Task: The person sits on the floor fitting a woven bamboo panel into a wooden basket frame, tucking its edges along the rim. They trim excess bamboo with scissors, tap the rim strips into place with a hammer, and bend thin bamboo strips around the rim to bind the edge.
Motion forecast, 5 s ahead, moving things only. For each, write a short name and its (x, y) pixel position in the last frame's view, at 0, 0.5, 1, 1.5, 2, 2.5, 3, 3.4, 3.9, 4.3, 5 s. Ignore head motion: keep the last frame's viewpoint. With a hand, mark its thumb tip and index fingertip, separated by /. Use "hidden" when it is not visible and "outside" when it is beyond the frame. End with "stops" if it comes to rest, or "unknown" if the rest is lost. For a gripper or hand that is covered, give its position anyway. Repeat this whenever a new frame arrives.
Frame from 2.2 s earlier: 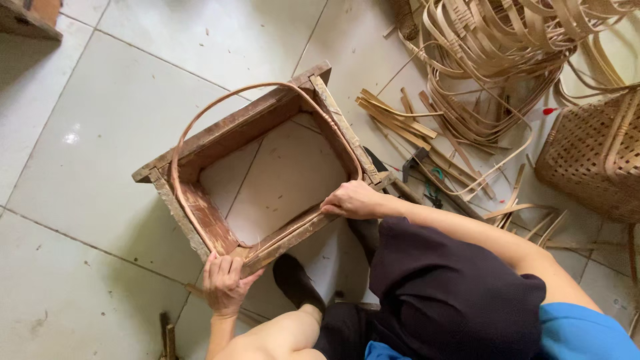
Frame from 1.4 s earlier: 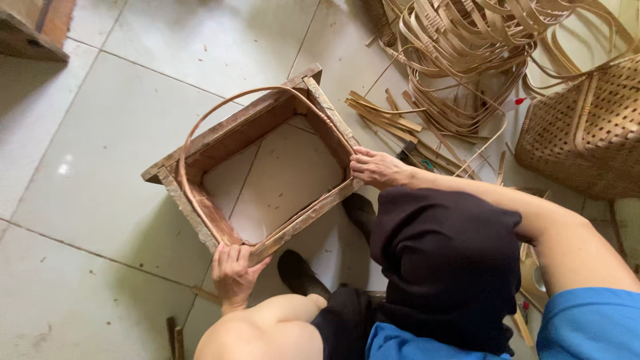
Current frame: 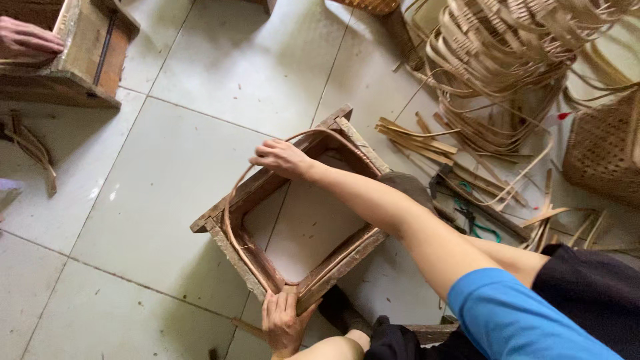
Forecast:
round rattan rim hoop: (300, 208) (303, 214) (304, 217) (307, 217) (303, 217) (304, 223) (303, 219) (305, 215) stops
left hand: (317, 300)/(293, 288) (226, 229)/(213, 235) (226, 225)/(205, 232) (277, 188)/(273, 185) (277, 197)/(272, 194) (281, 193)/(274, 191) (278, 186)/(272, 184) (276, 182)/(271, 179) (288, 175)/(263, 158) (287, 170)/(262, 169) (346, 285)/(335, 251)
right hand: (259, 160)/(241, 159) (289, 188)/(272, 181) (284, 191)/(270, 184) (299, 147)/(282, 139) (326, 144)/(302, 127) (418, 179)/(387, 153) (404, 228)/(397, 214) (336, 138)/(348, 132) (332, 268)/(327, 260) (322, 266)/(326, 258) (371, 257)/(348, 244)

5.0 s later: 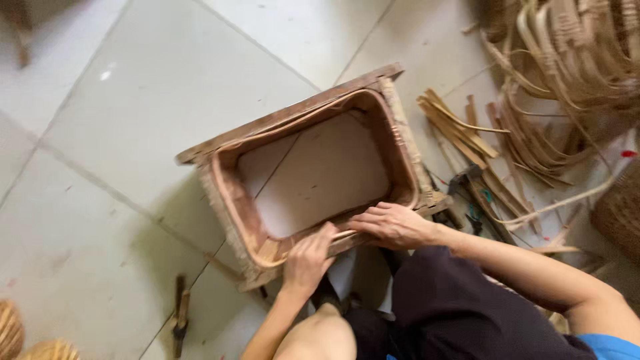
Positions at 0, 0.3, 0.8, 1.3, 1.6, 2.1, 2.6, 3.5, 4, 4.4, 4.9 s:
round rattan rim hoop: (315, 178) (310, 167) (316, 152) (315, 166) (315, 177) (330, 190) stops
woven bamboo panel loop: hidden hidden outside outside outside (274, 160) (285, 203) (313, 201) (313, 199) (259, 162) (297, 228)
left hand: (333, 262)/(333, 227) (336, 239)/(332, 216) outside outside outside (329, 226)/(329, 215) (272, 258)/(278, 245) (290, 181)/(289, 149) (291, 176)/(289, 157) (39, 242)/outside (99, 317)/(122, 255)
right hand: (369, 245)/(349, 224) (365, 226)/(350, 207) (376, 184)/(371, 174) (371, 195)/(360, 180) (371, 205)/(366, 195) (547, 34)/(496, 29) (288, 116)/(284, 117) (322, 183)/(323, 159) (324, 179)/(321, 160) (307, 145)/(289, 138) (316, 191)/(305, 185)

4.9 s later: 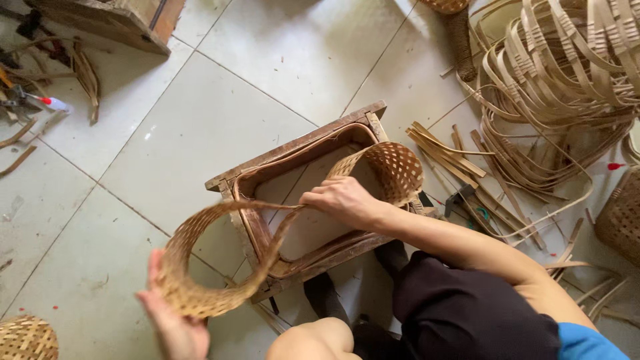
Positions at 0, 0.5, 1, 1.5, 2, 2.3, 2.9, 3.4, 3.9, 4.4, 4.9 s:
woven bamboo panel loop: (292, 220) (324, 200) (322, 206) (308, 205) (309, 205) (309, 202) (311, 204) (309, 204) (315, 203) (317, 207) (320, 208)
left hand: (138, 296)/(156, 257) (236, 239)/(233, 204) (238, 250)/(241, 231) (250, 212)/(252, 221) (297, 215)/(291, 190) (291, 210)/(293, 200) (307, 204)/(306, 198) (311, 202)/(306, 188) (281, 199)/(269, 184) (249, 197)/(227, 173) (251, 193)/(230, 173)
right hand: (313, 204)/(304, 199) (336, 193)/(328, 187) (335, 199)/(328, 196) (307, 203)/(311, 204) (308, 204)/(310, 201) (312, 200)/(301, 186) (384, 188)/(377, 169) (382, 185)/(377, 168) (358, 172)/(352, 152) (310, 182)/(309, 181) (310, 176)/(310, 178)

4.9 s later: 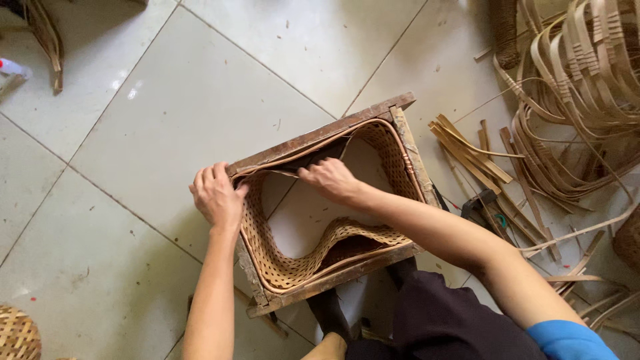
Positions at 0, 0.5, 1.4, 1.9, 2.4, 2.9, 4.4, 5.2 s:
woven bamboo panel loop: (325, 207) (325, 206) (316, 211) (322, 212) (328, 209) (325, 207) (316, 214) (316, 220)
left hand: (248, 189)/(224, 166) (237, 185)/(221, 158) (336, 250)/(357, 241) (333, 186)/(320, 147) (332, 165)/(316, 120) (329, 161)/(315, 121) (352, 293)/(353, 257) (353, 297)/(350, 266)
right hand: (315, 170)/(314, 171) (308, 175)/(298, 162) (415, 247)/(412, 227) (382, 185)/(368, 173) (305, 300)/(298, 266) (302, 261)/(289, 250) (331, 250)/(326, 250) (483, 136)/(476, 123)

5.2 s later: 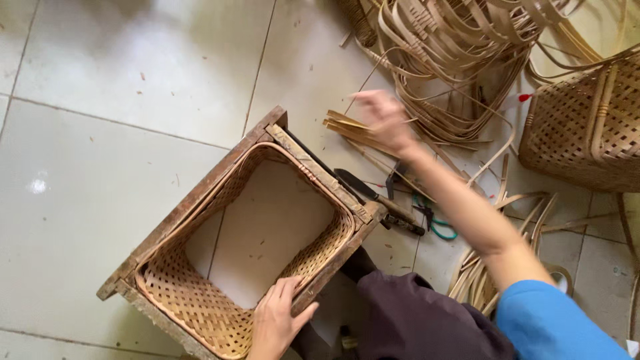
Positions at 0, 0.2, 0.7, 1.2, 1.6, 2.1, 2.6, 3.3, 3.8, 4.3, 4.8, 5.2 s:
flat bamboo strip hoop: (445, 125) (445, 125) (443, 128) (440, 103) (344, 140) (254, 217) (253, 224) (260, 225) (258, 228) stops
left hand: (313, 305)/(299, 277) (302, 288)/(291, 264) (319, 284)/(309, 265) (316, 280)/(306, 257) (307, 253)/(321, 231) (300, 257)/(303, 245) (303, 261)/(308, 250) (291, 260)/(293, 250) (234, 219)/(220, 204) (236, 237)/(237, 231) (222, 210)/(223, 203) (231, 220)/(232, 215)
right hand: (364, 109)/(354, 99) (384, 137)/(386, 116) (413, 112)/(423, 95) (509, 88)/(500, 81) (421, 89)/(406, 78) (259, 149)/(247, 147) (233, 177)/(235, 173) (273, 161)/(273, 155) (278, 155)/(272, 150) (276, 160)/(276, 162) (311, 178)/(282, 161) (305, 185)/(279, 166)

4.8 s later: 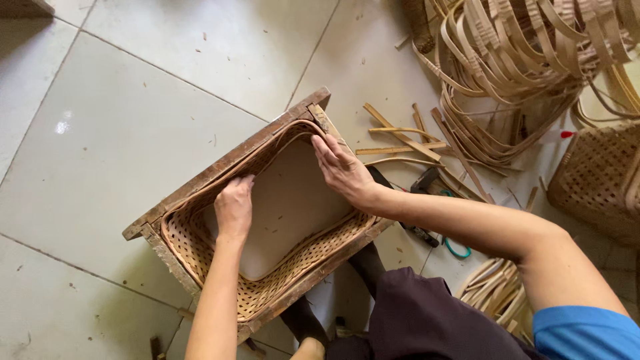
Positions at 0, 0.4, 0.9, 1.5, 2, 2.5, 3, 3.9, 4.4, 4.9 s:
left hand: (250, 181)/(251, 175) (255, 193)/(257, 188) (249, 177)/(252, 193) (257, 252)/(255, 261) (258, 258)/(257, 262) (273, 237)/(288, 225) (186, 220)/(160, 201) (181, 218)/(160, 202) (279, 275)/(273, 292) (278, 276)/(270, 286)
right hand: (341, 169)/(317, 147) (333, 175)/(312, 151) (331, 195)/(314, 175) (309, 234)/(308, 235) (297, 217)/(292, 218) (310, 239)/(306, 242) (216, 227)/(233, 229) (198, 219)/(206, 222) (304, 161)/(304, 148) (313, 162)/(302, 149)

